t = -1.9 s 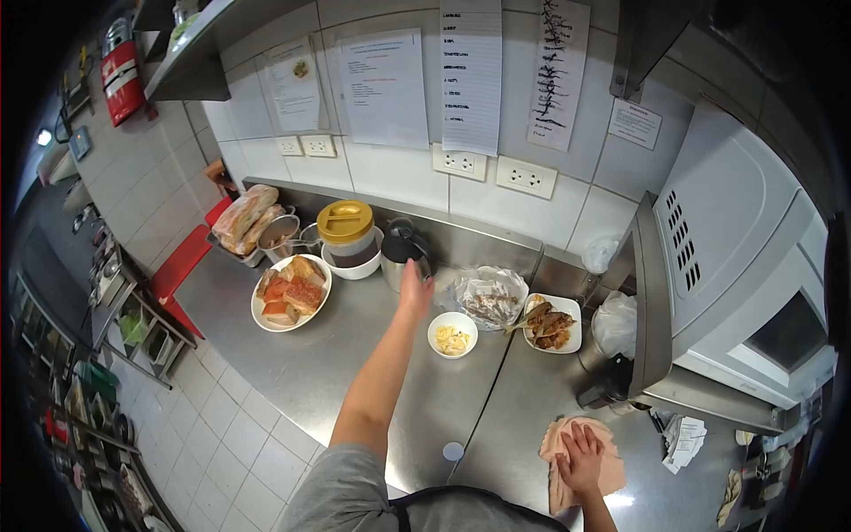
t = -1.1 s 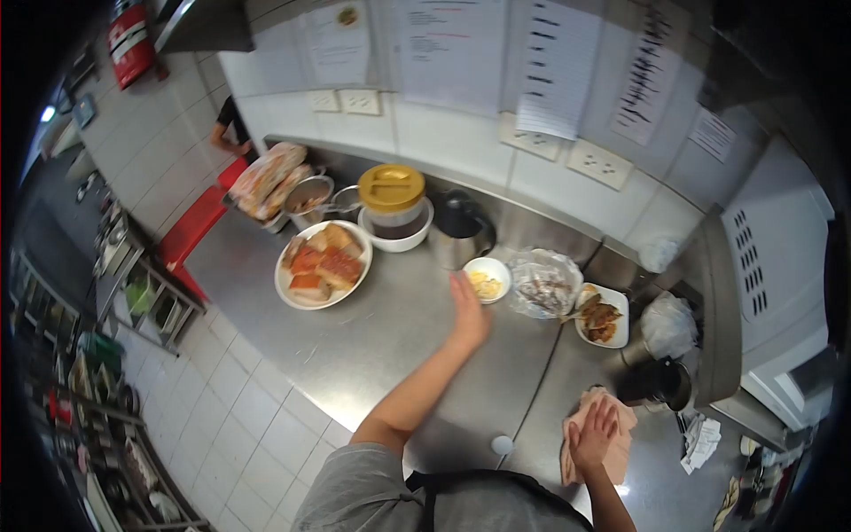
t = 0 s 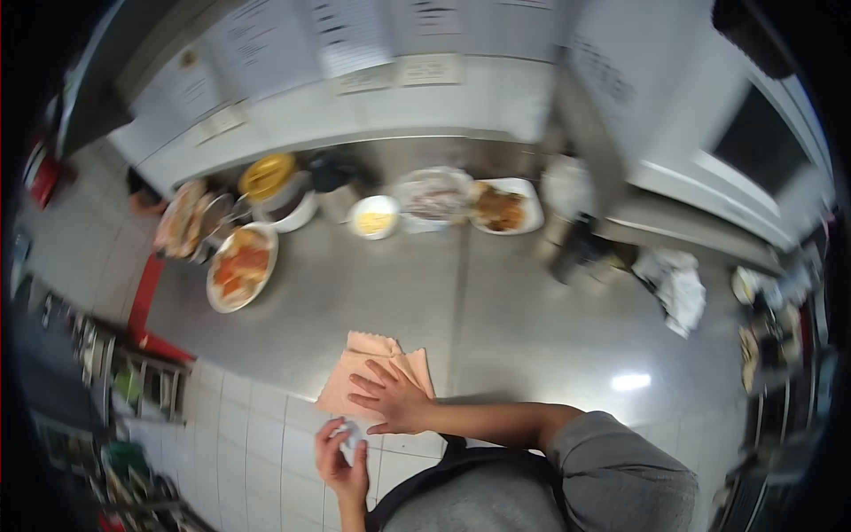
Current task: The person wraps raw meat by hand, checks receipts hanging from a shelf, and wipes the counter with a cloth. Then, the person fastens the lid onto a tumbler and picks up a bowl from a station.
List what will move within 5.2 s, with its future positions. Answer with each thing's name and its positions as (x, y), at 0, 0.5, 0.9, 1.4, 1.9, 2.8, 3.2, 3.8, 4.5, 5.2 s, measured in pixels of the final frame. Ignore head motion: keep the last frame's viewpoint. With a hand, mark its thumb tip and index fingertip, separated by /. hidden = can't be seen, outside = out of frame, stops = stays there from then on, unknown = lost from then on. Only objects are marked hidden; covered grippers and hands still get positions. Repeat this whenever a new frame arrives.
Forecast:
peach cleaning cloth: (376, 379) (696, 388) (631, 372) (659, 372) (721, 305) (768, 351) (766, 360) (749, 346) stops
small white cap: (351, 439) (570, 437) (596, 379) (578, 328) (572, 324) stops
crumpled brown rag: (749, 359) (749, 359) (749, 359) (749, 359) (749, 359) (754, 337) (762, 348) (749, 364) stops
black tumbler: (574, 250) (574, 250) (574, 250) (574, 250) (574, 250) (574, 250) (574, 250) (571, 252) (678, 347) (732, 349)
black tumbler lid: (588, 235) (588, 235) (588, 235) (588, 235) (588, 235) (588, 235) (588, 235) (590, 245) (691, 336) (740, 339)
left hand: (365, 440)/(350, 431) (593, 449)/(597, 436) (619, 391)/(625, 375) (597, 334)/(605, 312) (673, 347)/(680, 329) (703, 342)/(710, 334) (693, 349)/(699, 339) (615, 247)/(572, 257) (700, 364)/(683, 316) (742, 364)/(753, 309)
right hand: (371, 435)/(351, 394) (692, 381)/(706, 367) (605, 381)/(614, 349) (648, 388)/(644, 367) (717, 302)/(718, 284) (757, 348)/(760, 338) (763, 358)/(766, 352) (725, 369)/(726, 359) (741, 340)/(744, 331) (726, 370)/(736, 323)

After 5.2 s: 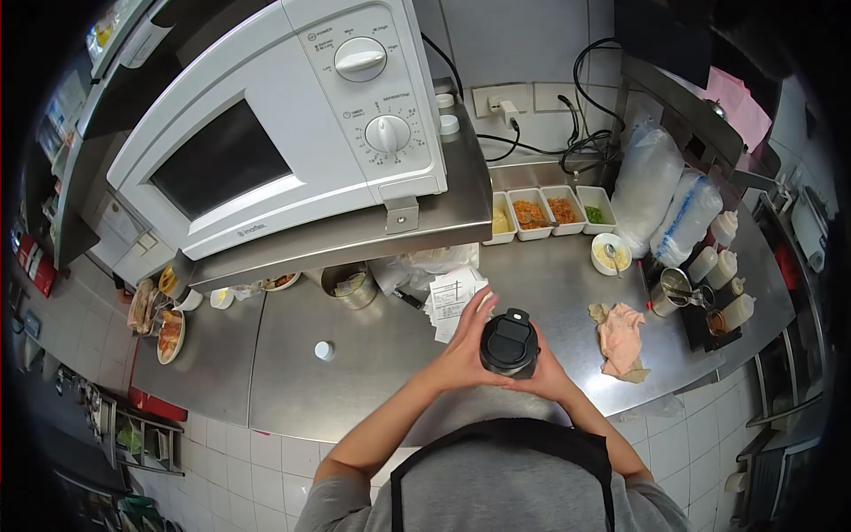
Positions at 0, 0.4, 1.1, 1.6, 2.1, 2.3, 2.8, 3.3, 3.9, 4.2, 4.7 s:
black tumbler: (511, 356) (515, 357) (503, 346) (504, 343) (504, 343) (504, 343) (505, 345) (506, 341) (586, 326) (603, 330) (603, 330)
black tumbler lid: (508, 342) (515, 343) (449, 319) (463, 328) (441, 347) (434, 347) (419, 341) (415, 342) stops
dark straw: hidden hidden (514, 339) (516, 335) (516, 334) (528, 330) hidden hidden hidden hidden hidden
left hand: (511, 379)/(496, 295) (518, 372)/(523, 307) (439, 323)/(441, 288) (476, 344)/(454, 293) (455, 357)/(432, 319) (453, 358)/(425, 322) (438, 355)/(403, 320) (426, 369)/(399, 342) stops
right hand: (504, 386)/(524, 318) (498, 373)/(524, 321) (496, 377)/(528, 324) (520, 336)/(529, 324) (526, 318)/(532, 325) (528, 316)/(533, 324) (502, 380)/(515, 320) (501, 371)/(519, 317) (571, 346)/(604, 310) (593, 340)/(614, 312) unknown

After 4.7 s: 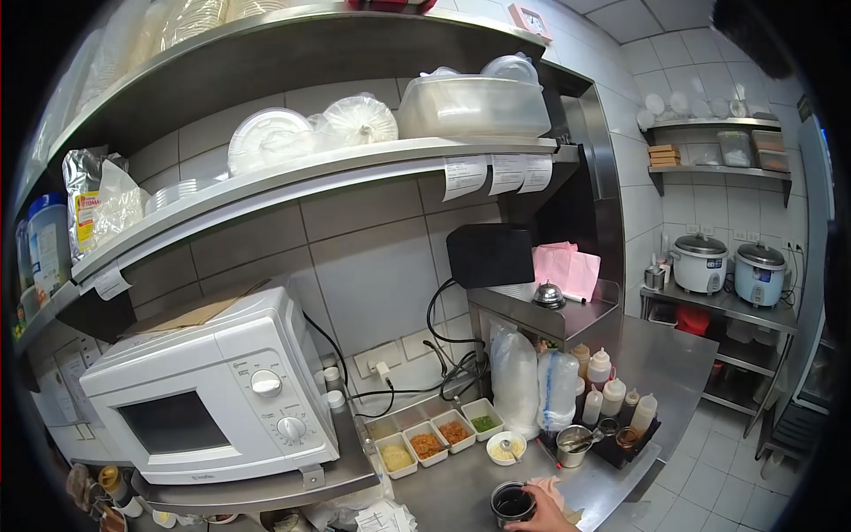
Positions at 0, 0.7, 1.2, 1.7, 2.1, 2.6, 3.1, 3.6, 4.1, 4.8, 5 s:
black tumbler: (514, 506) (513, 506) (494, 504) outside outside outside outside outside outside stops
dark straw: hidden (520, 496) (500, 489) hidden hidden hidden hidden (426, 529) hidden hidden hidden

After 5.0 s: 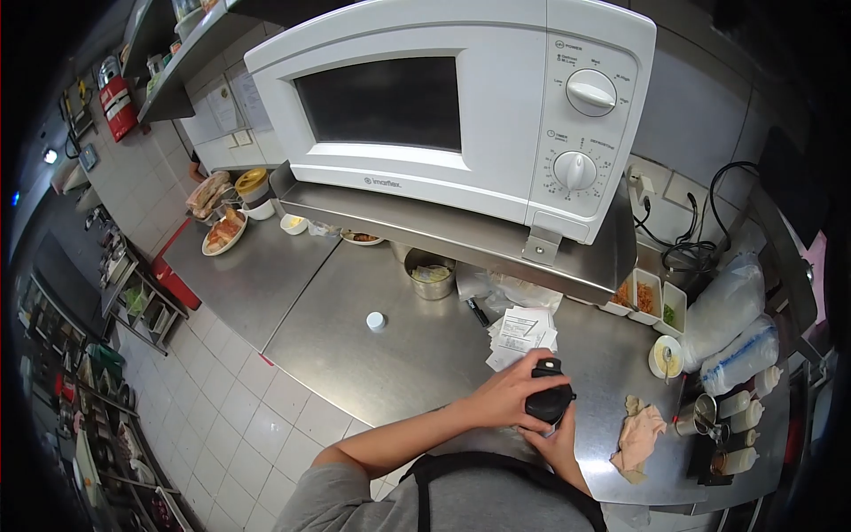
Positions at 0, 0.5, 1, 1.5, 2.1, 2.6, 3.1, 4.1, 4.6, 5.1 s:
small white cap: (376, 321) (376, 321) (376, 321) (376, 321) (376, 321) (376, 321) (376, 321) (376, 321) (376, 321) (412, 319)
black tumbler: (545, 415) (541, 418) (535, 415) (532, 413) (537, 412) (532, 407) (522, 412) (380, 260) (381, 262) (396, 267)
black tumbler lid: (548, 392) (544, 401) (543, 397) (545, 403) (560, 388) (559, 397) (539, 403) (378, 250) (382, 255) hidden
left hand: (545, 426)/(569, 380) (538, 432)/(568, 393) (546, 418)/(562, 382) (544, 402)/(561, 384) (549, 409)/(569, 405) (531, 437)/(548, 368) (526, 436)/(544, 382) (396, 261)/(364, 234) (400, 271)/(368, 238) (415, 330)/(416, 315)
right hand: (518, 432)/(561, 386) (518, 430)/(559, 389) (513, 429)/(557, 388) (513, 431)/(560, 386) (535, 429)/(575, 380) (545, 429)/(572, 397) (533, 433)/(553, 398) (533, 450)/(559, 429) (491, 497)/(516, 482) (483, 511)/(506, 499)

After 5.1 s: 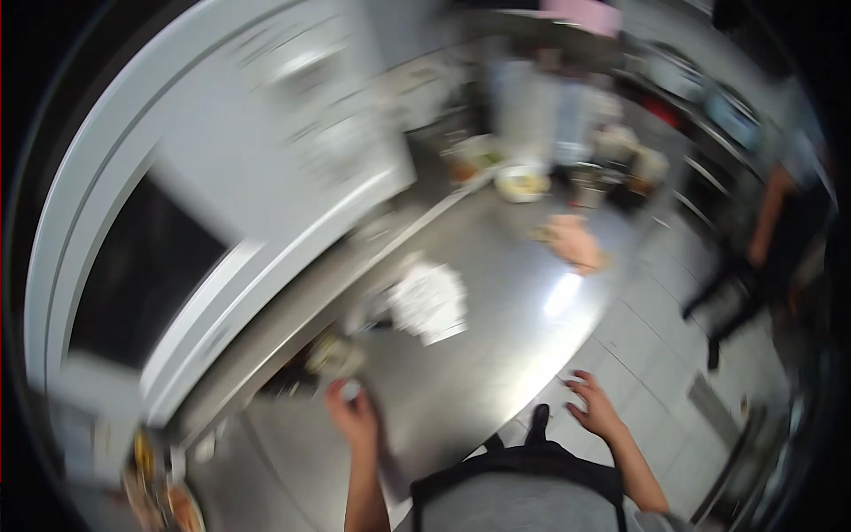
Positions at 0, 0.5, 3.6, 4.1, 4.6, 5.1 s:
left hand: (361, 394)/(347, 385) (616, 400)/(610, 382) unknown
right hand: (569, 408)/(567, 384) (640, 472)/(648, 455) unknown

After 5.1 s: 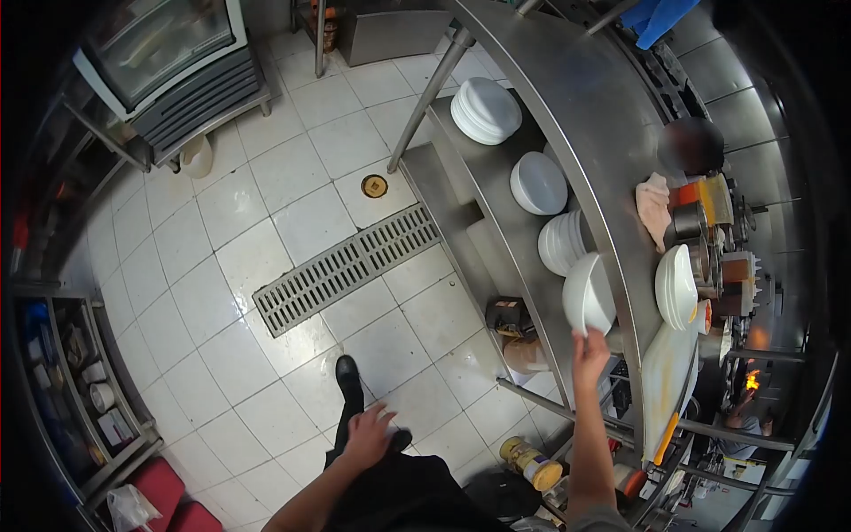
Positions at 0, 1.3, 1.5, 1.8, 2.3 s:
wide shallow white bowl: (540, 182) (538, 188) (494, 219) (348, 451) outside
left hand: (388, 438)/(392, 413) outside (376, 517)/(368, 509) outside/(329, 531) outside
right hand: (576, 335)/(581, 331) (528, 208)/(518, 204) (483, 259)/(473, 256) (380, 456)/(364, 438) outside

